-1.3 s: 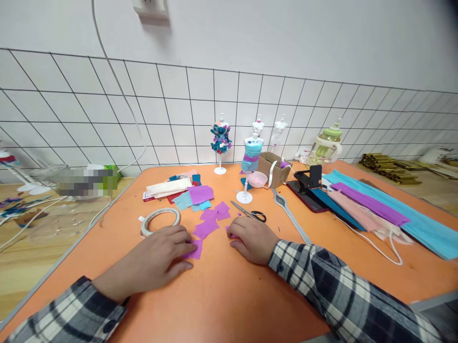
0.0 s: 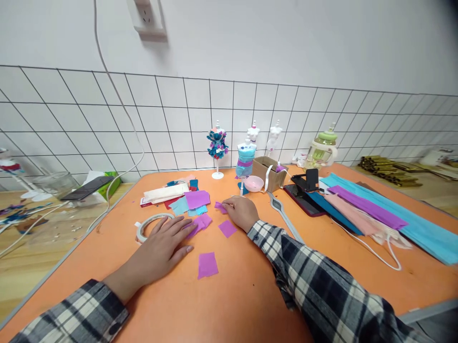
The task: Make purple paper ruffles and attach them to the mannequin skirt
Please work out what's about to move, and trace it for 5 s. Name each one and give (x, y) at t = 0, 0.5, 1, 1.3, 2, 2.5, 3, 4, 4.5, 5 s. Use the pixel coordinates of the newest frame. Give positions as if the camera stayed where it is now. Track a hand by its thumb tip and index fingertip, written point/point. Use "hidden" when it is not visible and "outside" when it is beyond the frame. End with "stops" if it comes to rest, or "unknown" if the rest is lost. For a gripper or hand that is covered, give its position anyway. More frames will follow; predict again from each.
purple paper square: (228, 229) (228, 229) (228, 229) (221, 229) (217, 238) (214, 245) stops
left hand: (191, 246)/(198, 225) (196, 282)/(208, 267) (196, 271)/(206, 268) (196, 277)/(204, 274) (201, 276)/(209, 274) (204, 276)/(213, 271) (203, 277)/(213, 272) (191, 256)/(200, 253) (189, 248)/(201, 248) (206, 255)/(212, 256)
right hand: (223, 204)/(222, 207) (222, 204)/(219, 205) (225, 209)/(221, 201) (225, 239)/(225, 240) (220, 221)/(219, 224) (216, 216)/(215, 216) (226, 204)/(219, 199) (216, 270)/(215, 264) (221, 271)/(224, 271) (219, 274)/(220, 270)

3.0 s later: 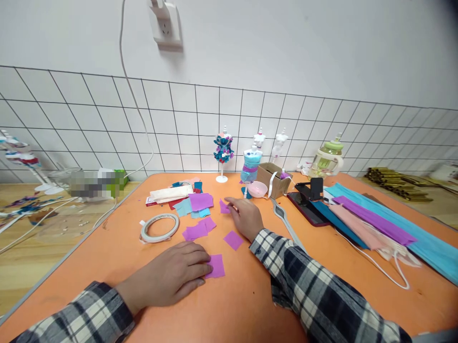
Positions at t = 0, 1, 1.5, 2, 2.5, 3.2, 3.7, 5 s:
purple paper square: (215, 267) (210, 270) (212, 269) (213, 275) (215, 279) (217, 273) stops
left hand: (204, 281)/(214, 276) (193, 259)/(202, 256) (192, 250)/(203, 251) (208, 258)/(214, 260) (215, 283)/(213, 283) (217, 276)/(217, 282) (217, 277)/(214, 283) (217, 275)/(217, 280)
right hand: (229, 209)/(222, 203) (217, 274)/(215, 269) (221, 276)/(225, 277) (220, 279)/(221, 276) (218, 281)/(221, 281) (219, 278)/(221, 280) (220, 275)/(224, 280) (221, 274)/(224, 280)

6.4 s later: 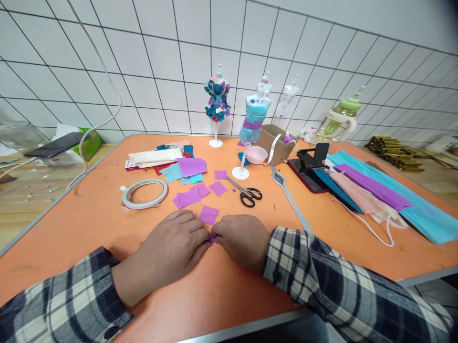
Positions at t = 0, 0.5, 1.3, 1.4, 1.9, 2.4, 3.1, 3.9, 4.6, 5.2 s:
purple paper square: (212, 238) (211, 237) (208, 240) (209, 242) (212, 236) (212, 233) (213, 228) (213, 231) stops
purple paper square: (209, 215) (209, 215) (213, 223) (214, 224) (215, 224) hidden hidden hidden hidden hidden
left hand: (212, 239)/(208, 243) (212, 238)/(208, 242) (200, 227)/(211, 221) (198, 227)/(211, 225) (209, 238)/(212, 237) unknown

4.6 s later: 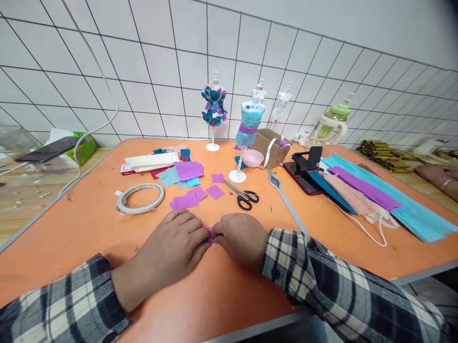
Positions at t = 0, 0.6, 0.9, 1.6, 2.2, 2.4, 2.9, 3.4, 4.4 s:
left hand: (210, 239)/(209, 241) (209, 238)/(207, 243) (209, 238)/(208, 243) (211, 237)/(208, 240) (211, 240)/(210, 231) (211, 235)/(210, 226) (199, 229)/(207, 230) (200, 230)/(203, 235) (195, 228)/(209, 230)
right hand: (214, 236)/(216, 242) (217, 236)/(219, 241) (216, 236)/(218, 240) (215, 237)/(217, 242) (217, 228)/(215, 230) (213, 230)/(211, 227) (211, 237)/(203, 225) (204, 242)/(203, 229) (209, 229)/(203, 227)

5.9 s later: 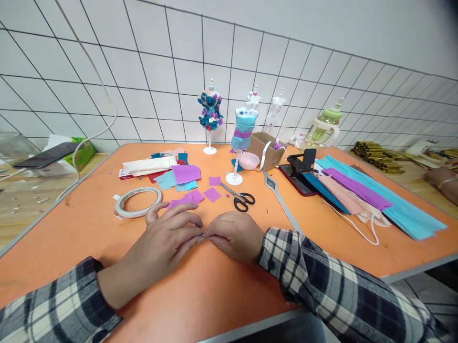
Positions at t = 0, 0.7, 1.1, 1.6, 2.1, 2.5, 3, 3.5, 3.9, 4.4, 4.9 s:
black-handled scissors: (238, 197) (236, 196) (245, 199) (223, 210) (209, 227) (210, 227) (214, 224) (242, 202) stops
purple paper square: (204, 234) (200, 233) (196, 221) (184, 208) (189, 216) (190, 216) (192, 216) (197, 222) (199, 224) (205, 236) (206, 242)
left hand: (195, 233)/(203, 239) (192, 230)/(200, 237) (192, 221)/(198, 223) (184, 205)/(187, 207) (187, 213)/(192, 218) (189, 216)/(193, 225) (192, 215)/(194, 224) (195, 223)/(199, 226) (196, 224)/(200, 227) (199, 235)/(206, 241) (197, 237)/(205, 243)
right hand: (206, 237)/(202, 241) (245, 204)/(245, 196) (253, 205)/(252, 203) (225, 231)/(225, 209) (209, 254)/(211, 228) (210, 250)/(209, 233) (216, 238)/(215, 222) (241, 210)/(246, 198) (242, 206)/(243, 197) (204, 241)/(205, 238) (208, 242)/(207, 243)

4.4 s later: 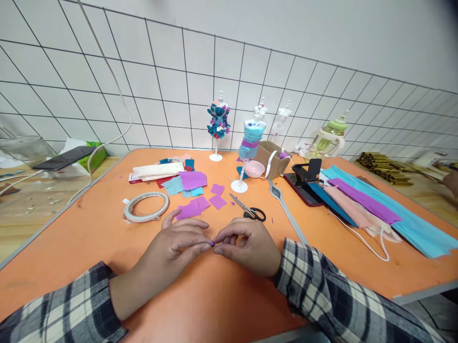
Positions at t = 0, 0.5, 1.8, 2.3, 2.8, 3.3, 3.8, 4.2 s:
purple paper square: (212, 244) (213, 250) (211, 239) (205, 231) (206, 233) (206, 228) (210, 229) (212, 230)
left hand: (206, 242)/(213, 249) (204, 245)/(211, 251) (204, 239)/(211, 241) (200, 231)/(206, 236) (200, 231)/(207, 239) (204, 228)/(207, 234) (209, 229)/(212, 237) (208, 229)/(213, 238)
right hand: (212, 249)/(212, 246) (215, 250)/(214, 251) (224, 233)/(220, 229) (254, 209)/(253, 210) (252, 208)/(251, 211) (246, 204)/(240, 208) (211, 233)/(218, 234) (210, 229)/(216, 233)

